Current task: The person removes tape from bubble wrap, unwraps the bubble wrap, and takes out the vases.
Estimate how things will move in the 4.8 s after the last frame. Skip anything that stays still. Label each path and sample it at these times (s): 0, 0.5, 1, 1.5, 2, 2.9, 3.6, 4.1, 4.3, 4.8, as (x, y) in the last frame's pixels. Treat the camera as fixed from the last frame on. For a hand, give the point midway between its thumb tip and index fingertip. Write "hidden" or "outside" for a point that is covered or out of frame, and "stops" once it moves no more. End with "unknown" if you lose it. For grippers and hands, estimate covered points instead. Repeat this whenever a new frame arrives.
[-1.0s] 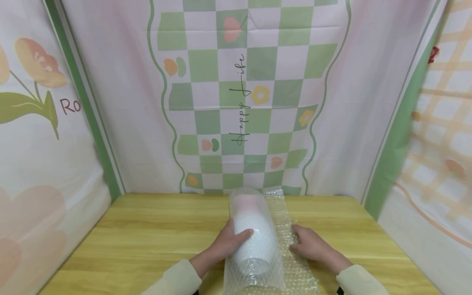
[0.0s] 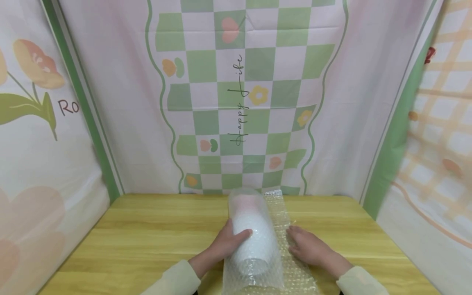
left hand: (249, 223) (249, 222) (249, 223) (249, 223) (251, 222) (251, 221) (253, 221) (259, 219) (267, 222) (270, 227)

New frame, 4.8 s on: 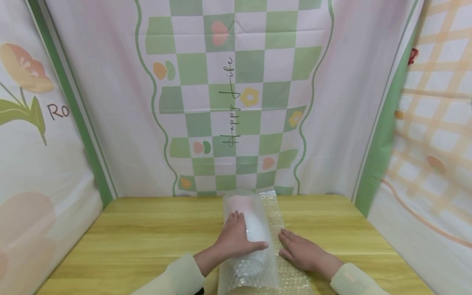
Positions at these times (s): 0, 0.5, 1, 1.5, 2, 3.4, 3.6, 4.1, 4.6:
left hand: (263, 226) (261, 228) (258, 227) (253, 226) (246, 225) (246, 225) (248, 226) (252, 225) (258, 226)

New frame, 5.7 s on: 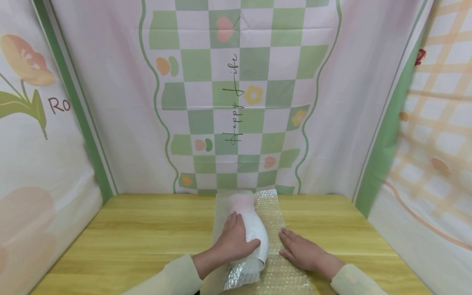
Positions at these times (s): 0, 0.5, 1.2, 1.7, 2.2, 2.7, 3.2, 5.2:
clear bubble wrap sheet: (251, 247) (250, 247) (248, 246) (246, 245) (244, 245) (241, 245) (238, 245) (229, 246)
left hand: (259, 227) (253, 222) (239, 220) (228, 220) (224, 223) (214, 226) (208, 225) (185, 238)

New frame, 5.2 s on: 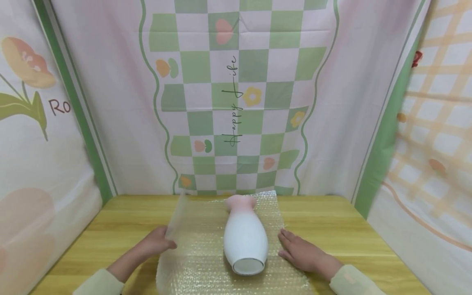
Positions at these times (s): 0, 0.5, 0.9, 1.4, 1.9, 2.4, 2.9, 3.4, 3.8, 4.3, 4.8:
left hand: (184, 238) (177, 246) (174, 248) (172, 252) (173, 252) (174, 247) (175, 246) (177, 247) (181, 251) stops

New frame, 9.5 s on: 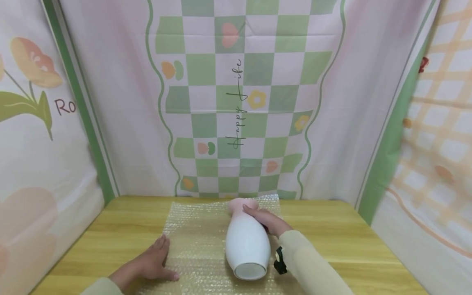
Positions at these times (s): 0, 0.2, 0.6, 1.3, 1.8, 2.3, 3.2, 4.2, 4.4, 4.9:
pink and white vase: (247, 238) (247, 238) (247, 239) (247, 238) (246, 240) (247, 240) (252, 238) (264, 225) (266, 223) (272, 216)
right hand: (255, 211) (254, 211) (253, 212) (253, 212) (251, 213) (254, 212) (264, 209) (283, 196) (283, 194) (290, 192)

